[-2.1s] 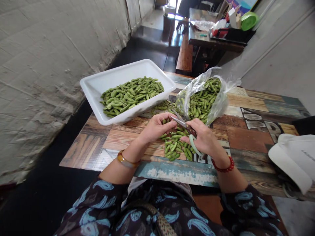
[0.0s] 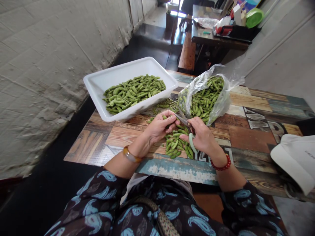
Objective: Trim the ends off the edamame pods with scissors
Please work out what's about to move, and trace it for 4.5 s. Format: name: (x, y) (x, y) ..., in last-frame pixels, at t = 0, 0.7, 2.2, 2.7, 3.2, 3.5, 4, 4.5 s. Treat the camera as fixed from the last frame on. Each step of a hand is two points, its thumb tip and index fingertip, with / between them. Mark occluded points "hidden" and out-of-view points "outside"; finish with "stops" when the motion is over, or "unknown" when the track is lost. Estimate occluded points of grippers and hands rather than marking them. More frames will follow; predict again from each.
left hand: (180, 118)/(175, 119) (175, 115)/(171, 115) (183, 123)/(180, 124) (183, 125)/(183, 125) (180, 121)/(176, 122) (178, 117)/(173, 116) (179, 119)/(176, 118) (182, 121)/(179, 121)
right hand: (180, 136)/(184, 126) (183, 131)/(186, 129) (183, 136)/(185, 126) (183, 136)/(185, 130) (185, 132)/(187, 128) (184, 134)/(186, 125) stops

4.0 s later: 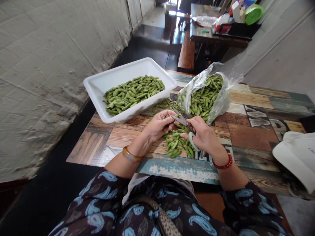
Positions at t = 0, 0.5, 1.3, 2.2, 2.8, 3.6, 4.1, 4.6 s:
left hand: (178, 119)/(175, 118) (181, 121)/(178, 120) (180, 120)/(178, 120) (180, 125)/(176, 119) (181, 121)/(180, 123) (182, 122)/(179, 125) (174, 114)/(171, 113) (175, 116)/(172, 114)
right hand: (183, 134)/(184, 125) (182, 134)/(185, 128) (181, 134)/(184, 128) (182, 136)/(184, 132) (182, 137)/(183, 130) (182, 135)/(185, 133) (184, 130)/(186, 128) (182, 135)/(185, 128)

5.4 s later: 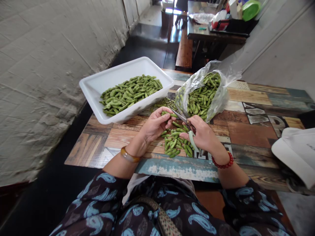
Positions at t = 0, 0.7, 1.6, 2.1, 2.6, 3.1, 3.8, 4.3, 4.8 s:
scissors with pale green handles: (186, 121) (185, 123) (191, 119) (185, 122) (201, 116) (218, 105) (217, 105) (211, 111) (205, 113)
handful of green edamame pods: (169, 115) (168, 114) (148, 105) hidden hidden hidden hidden hidden hidden
left hand: (173, 116)/(171, 114) (174, 116)/(171, 115) (157, 103)/(155, 100) (160, 114)/(162, 101) (163, 128)/(163, 115) (203, 137)/(204, 129) (192, 134)/(192, 127) (188, 129)/(191, 129) (151, 132)/(150, 131)
right hand: (180, 134)/(184, 127) (179, 135)/(184, 129) (184, 128)/(187, 126) (191, 130)/(187, 122) (203, 126)/(202, 117) (211, 113)/(214, 105) (209, 115)/(211, 106) (204, 119)/(206, 110) (198, 122)/(200, 113)

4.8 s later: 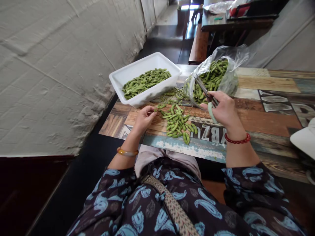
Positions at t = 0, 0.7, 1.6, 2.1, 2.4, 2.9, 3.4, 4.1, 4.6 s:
scissors with pale green handles: (207, 95) (202, 97) (195, 103) (180, 114) (180, 114) (180, 114) (180, 114) (178, 118) (198, 97)
small bunch of green edamame pods: hidden (160, 105) (164, 113) (173, 118) (174, 119) (169, 121) (165, 110) (167, 114) (163, 116)
left hand: (158, 112)/(158, 112) (160, 107)/(162, 106) (167, 110)/(166, 111) (176, 113)/(175, 113) (177, 114)/(176, 115) (174, 114)/(171, 115) (164, 110)/(160, 110) (168, 113)/(163, 115) (159, 117)/(158, 113)
right hand: (201, 103)/(203, 96) (198, 106)/(200, 98) (191, 112)/(192, 102) (181, 127)/(179, 114) (179, 128)/(179, 117) (178, 123)/(181, 120) (176, 128)/(178, 119) (172, 129)/(177, 125) (191, 106)/(195, 101)

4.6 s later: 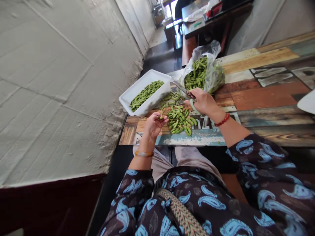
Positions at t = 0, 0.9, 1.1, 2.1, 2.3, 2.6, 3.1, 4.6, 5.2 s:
scissors with pale green handles: (188, 94) (193, 92) (194, 91) (178, 105) (180, 100) (189, 93) (190, 100) (188, 105) (188, 106)
small bunch of green edamame pods: (162, 117) hidden hidden (164, 112) (171, 104) (178, 96) (176, 98) (172, 99) (172, 103)
left hand: (159, 119)/(158, 116) (178, 118)/(180, 119) (179, 119)/(181, 120) (168, 114)/(163, 117) (171, 105)/(171, 104) (181, 97)/(181, 100) (178, 98)/(179, 101) (174, 97)/(175, 99) (179, 101)/(182, 103)
right hand: (184, 103)/(187, 99) (191, 97)/(193, 91) (191, 97)/(194, 91) (169, 113)/(175, 111) (171, 108)/(178, 107) (182, 101)/(185, 101) (185, 111)/(187, 102) (185, 114)/(186, 105) (187, 114)/(186, 105)

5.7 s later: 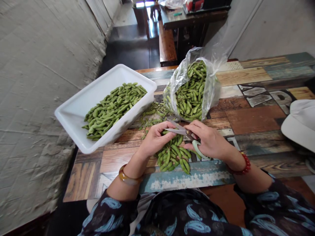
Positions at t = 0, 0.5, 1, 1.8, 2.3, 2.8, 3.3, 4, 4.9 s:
scissors with pale green handles: (186, 132) (185, 132) (191, 127) (190, 128) (191, 127) (190, 129) (185, 135) (189, 125) (187, 129)
small bunch of green edamame pods: (166, 132) (167, 132) (146, 127) (148, 124) (150, 125) (146, 122) (158, 125) (167, 123) (164, 125)
left hand: (178, 133)/(180, 133) (179, 134)/(181, 133) (149, 120)/(149, 120) (158, 120)/(155, 123) (160, 128)/(161, 120) (156, 118)/(155, 119) (160, 117)/(159, 122) (169, 129)/(171, 128) (168, 128)/(171, 134)
right hand: (184, 145)/(182, 131) (184, 144)/(183, 132) (185, 137)/(185, 127) (185, 138)/(185, 128) (185, 137)/(185, 127) (185, 138)/(185, 128) (183, 147)/(179, 133) (187, 134)/(185, 124) (185, 139)/(183, 126)

